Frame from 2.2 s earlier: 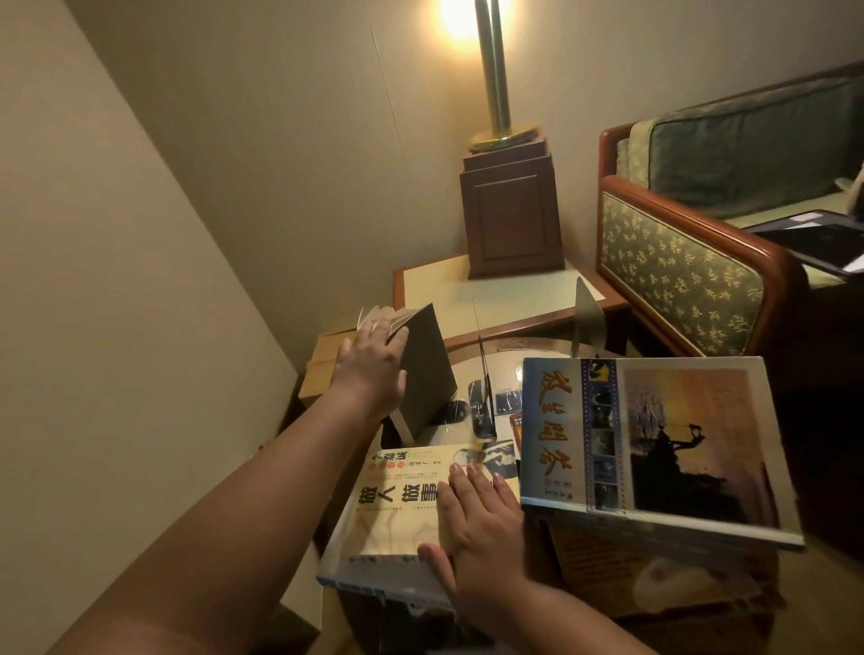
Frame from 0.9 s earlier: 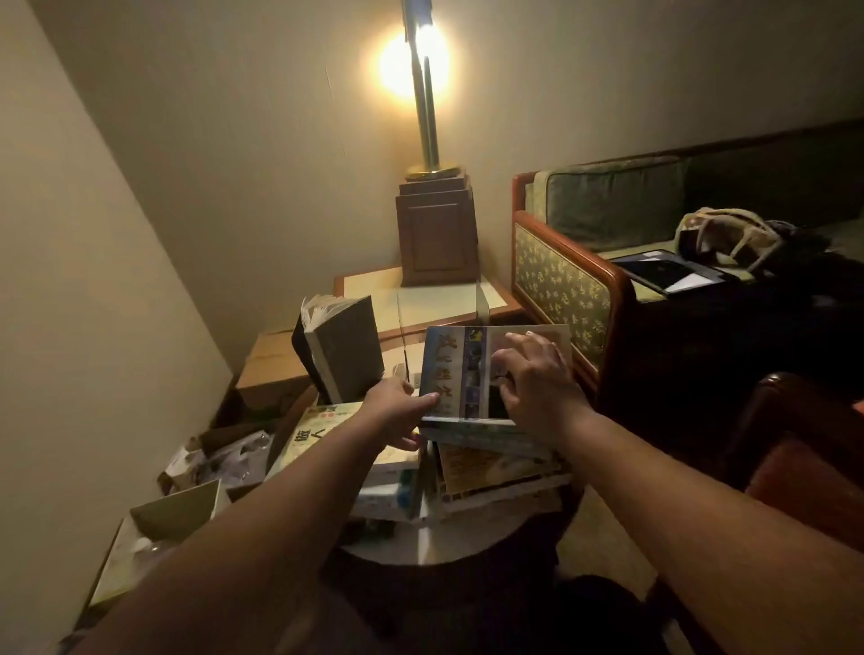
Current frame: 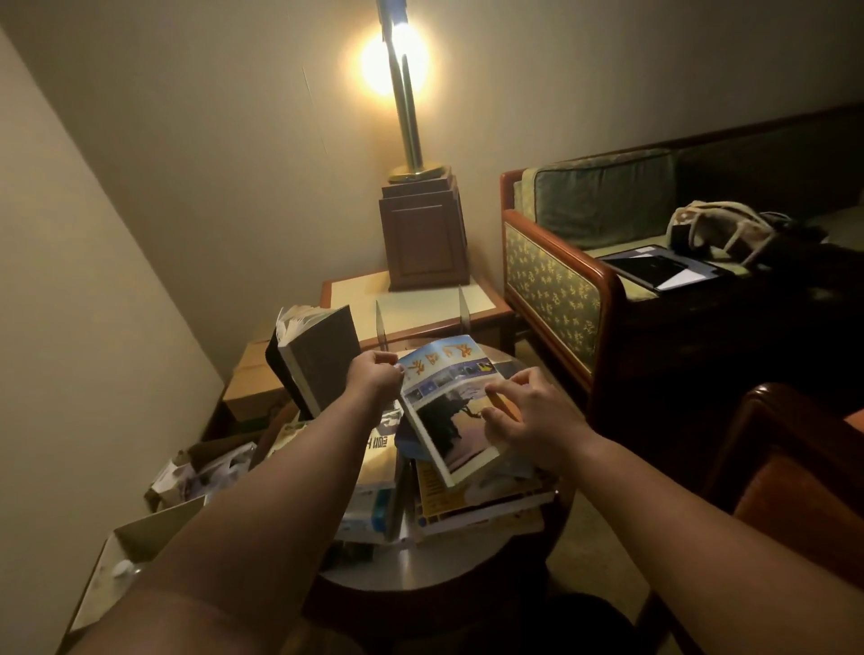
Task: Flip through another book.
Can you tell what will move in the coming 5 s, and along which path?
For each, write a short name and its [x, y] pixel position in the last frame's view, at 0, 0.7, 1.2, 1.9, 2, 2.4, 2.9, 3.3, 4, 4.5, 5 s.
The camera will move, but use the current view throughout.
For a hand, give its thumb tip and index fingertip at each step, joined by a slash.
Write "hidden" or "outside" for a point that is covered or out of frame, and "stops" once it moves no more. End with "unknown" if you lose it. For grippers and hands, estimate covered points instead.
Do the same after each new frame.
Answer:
paperback with blue and sunset cover: [456, 405] [458, 399] [448, 406] [444, 412] [444, 415] [421, 411] [401, 413] [405, 418] [414, 420] [407, 430] [415, 431]
left hand: [404, 369]/[397, 361] [465, 464]/[455, 399] [437, 454]/[426, 424] [427, 456]/[420, 433] [414, 448]/[413, 430] [374, 450]/[379, 446] [358, 469]/[368, 420] [375, 437]/[362, 417] [367, 459]/[370, 418] [373, 448]/[367, 414] [360, 424]/[353, 402]
right hand: [482, 408]/[486, 382] [468, 440]/[482, 398] [491, 430]/[498, 380] [499, 425]/[469, 415] [477, 430]/[468, 415] [446, 431]/[460, 408] [428, 449]/[426, 408] [427, 451]/[425, 409] [423, 453]/[422, 414] [410, 424]/[420, 382] [403, 429]/[418, 384]

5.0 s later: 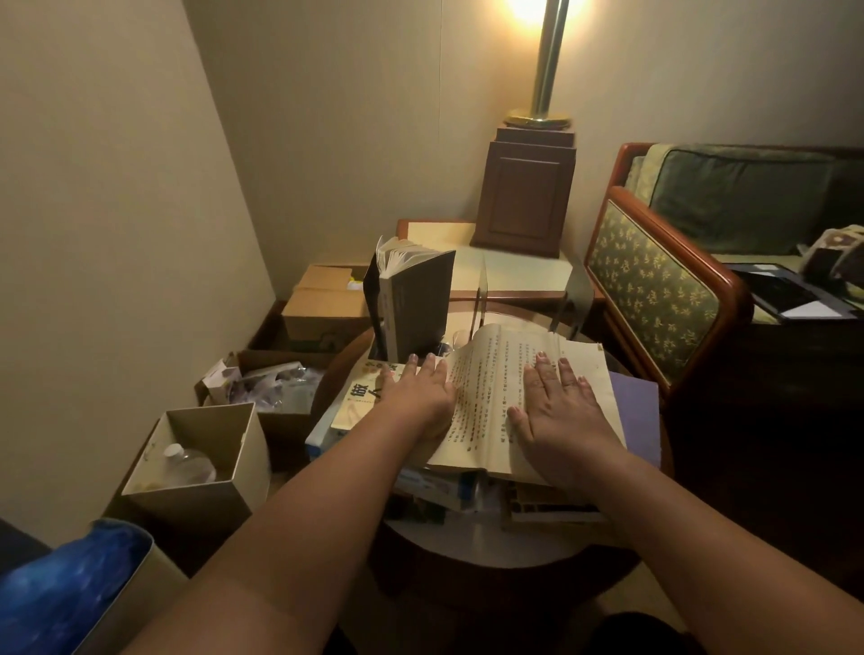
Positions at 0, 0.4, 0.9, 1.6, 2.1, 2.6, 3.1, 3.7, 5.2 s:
paperback with blue and sunset cover: [497, 402] [496, 403] [512, 391] [528, 389] [529, 394] [515, 394] [506, 400] [503, 397] [506, 389]
left hand: [451, 382]/[441, 356] [459, 424]/[486, 358] [545, 445]/[511, 403] [581, 453]/[515, 399] [518, 399]/[529, 332] [509, 416]/[496, 386] [463, 397]/[459, 342] [490, 388]/[466, 375] [539, 457]/[514, 386]
right hand: [510, 403]/[530, 358] [511, 402]/[530, 358] [526, 402]/[542, 353] [573, 417]/[572, 375] [558, 421]/[569, 376] [538, 432]/[545, 374] [527, 413]/[540, 369] [524, 414]/[538, 371] [518, 414]/[535, 367]

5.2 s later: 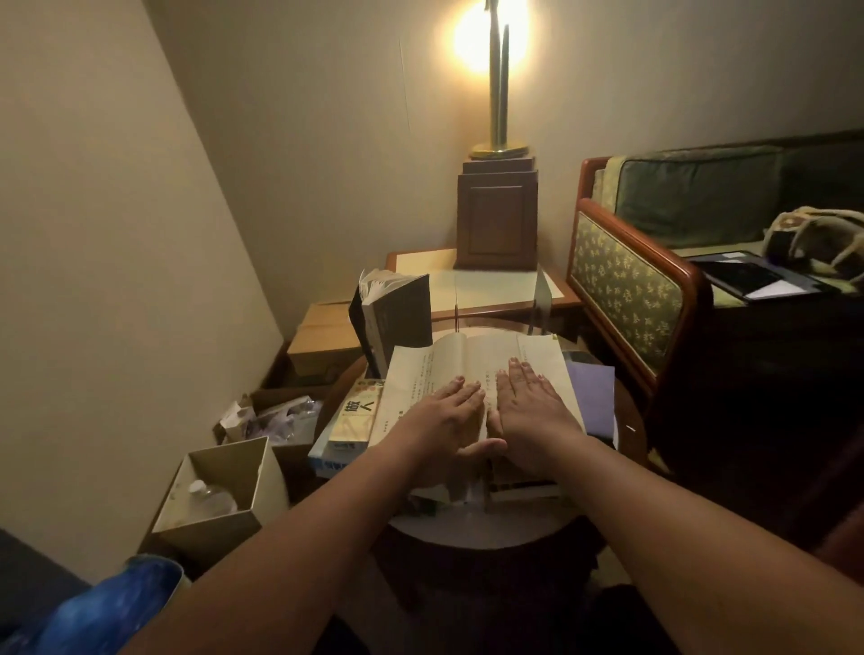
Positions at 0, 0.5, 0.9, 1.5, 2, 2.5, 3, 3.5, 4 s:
paperback with blue and sunset cover: [475, 385] [491, 382] [496, 390] [483, 389] [455, 398] [451, 399] [455, 401] [454, 405] [443, 407]
left hand: [503, 438]/[482, 382] [547, 416]/[497, 379] [519, 387]/[520, 333] [480, 408]/[456, 405] [436, 407]/[425, 388] [393, 430]/[394, 360] [426, 401]/[413, 376] [422, 381]/[413, 362] [403, 431]/[382, 400]
right hand: [488, 407]/[502, 365] [532, 409]/[542, 371] [537, 408]/[543, 370] [515, 403]/[524, 363] [466, 399]/[475, 370] [458, 404]/[471, 361] stops

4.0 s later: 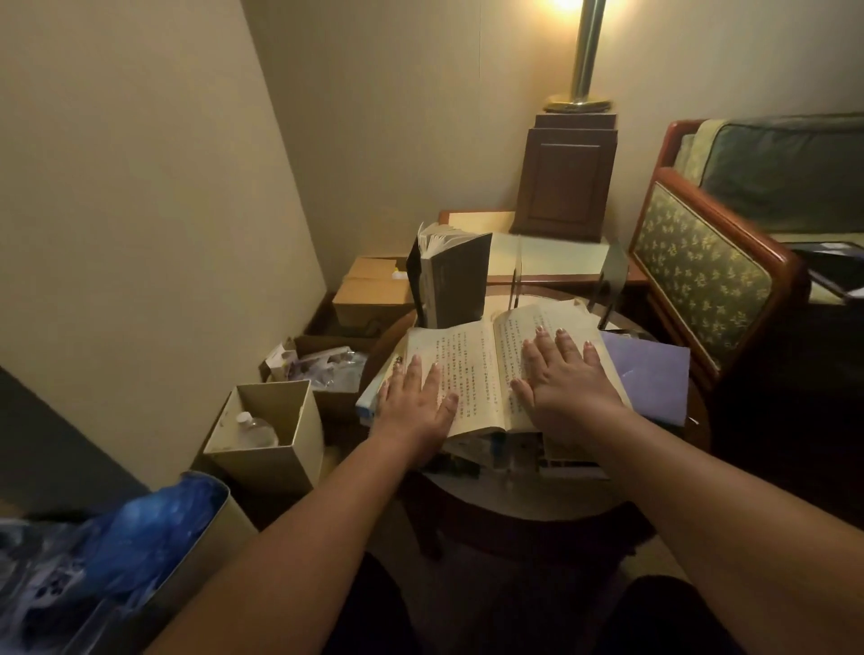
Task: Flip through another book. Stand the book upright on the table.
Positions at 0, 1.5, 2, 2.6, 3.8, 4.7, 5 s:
paperback with blue and sunset cover: [497, 373] [562, 350] [564, 353] [519, 298] [481, 268] [473, 281] [467, 282]
left hand: [453, 392]/[433, 359] [579, 419]/[580, 398] [558, 407]/[568, 375] [508, 261]/[515, 227] [475, 223]/[471, 211] [457, 267]/[463, 235] [451, 262]/[457, 240]
right hand: [511, 377]/[526, 334] [603, 398]/[604, 358] [624, 362]/[622, 338] [587, 401]/[599, 353] [582, 362]/[587, 326] stops

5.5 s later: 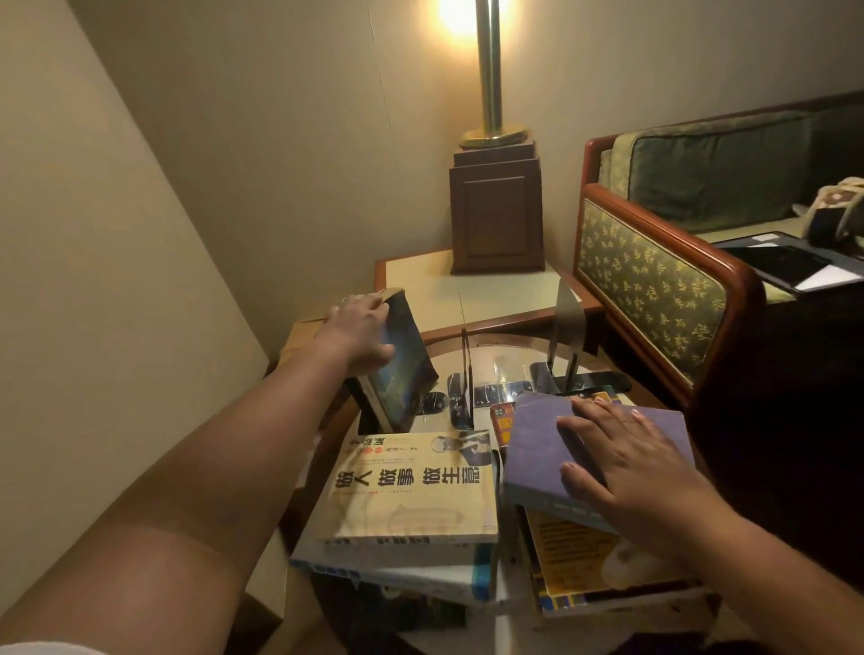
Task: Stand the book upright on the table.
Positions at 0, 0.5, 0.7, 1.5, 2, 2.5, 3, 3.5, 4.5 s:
paperback with blue and sunset cover: [400, 359] [395, 363] [395, 370] [382, 371] stops
thick purple book: [597, 456] [594, 451] [599, 452] [618, 461] [642, 423] [589, 345] [539, 418] [550, 411] [411, 375]
left hand: [393, 345]/[386, 302] [385, 341]/[380, 296] [385, 345]/[381, 299] [380, 344]/[373, 295] [383, 345]/[376, 294] [386, 344]/[378, 293] [386, 346]/[381, 294] [388, 347]/[384, 294] [371, 364]/[372, 298]
right hand: [569, 468]/[556, 403] [538, 511]/[509, 407] [526, 502]/[483, 436] [540, 517]/[506, 475] [597, 349]/[598, 338] [676, 258]/[672, 245] [526, 367]/[587, 340] [537, 369]/[531, 322] [383, 346]/[397, 322]

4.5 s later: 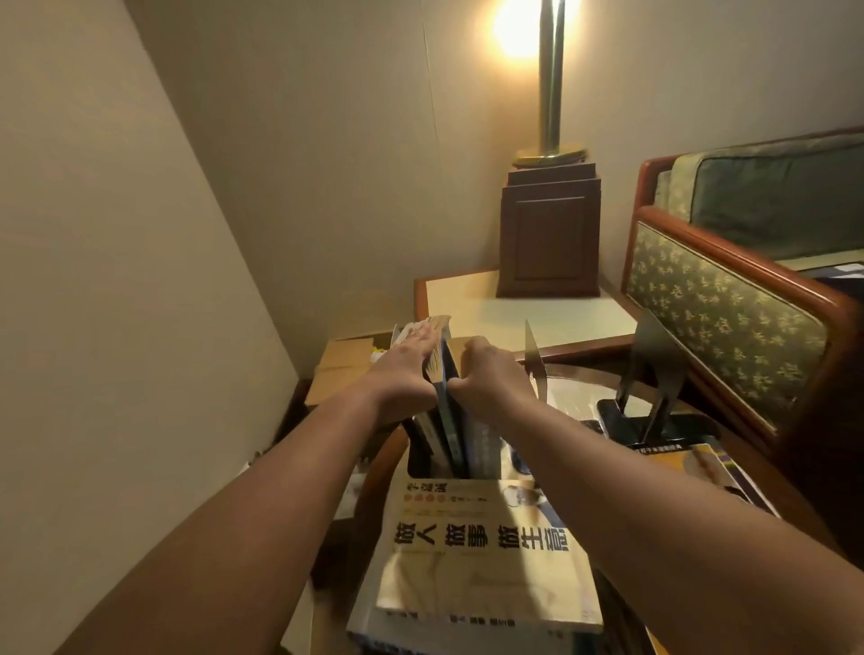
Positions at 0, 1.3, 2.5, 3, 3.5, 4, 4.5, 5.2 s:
thick purple book: [475, 412] [449, 404] [452, 405] [464, 405] stops
orange book with black Chinese title: [695, 479] [695, 479] [695, 479] [695, 479] [741, 610] [805, 607] [792, 614] outside
left hand: [434, 398]/[434, 324] [457, 394]/[444, 327] [460, 374]/[444, 341] [468, 374]/[450, 341] [470, 373]/[456, 340] stops
right hand: [448, 379]/[462, 352] [459, 365]/[444, 366] [452, 371]/[446, 370] [575, 514]/[559, 469] [672, 507]/[698, 461] [726, 526]/[753, 461] [611, 520]/[626, 462] [768, 447]/[744, 428]

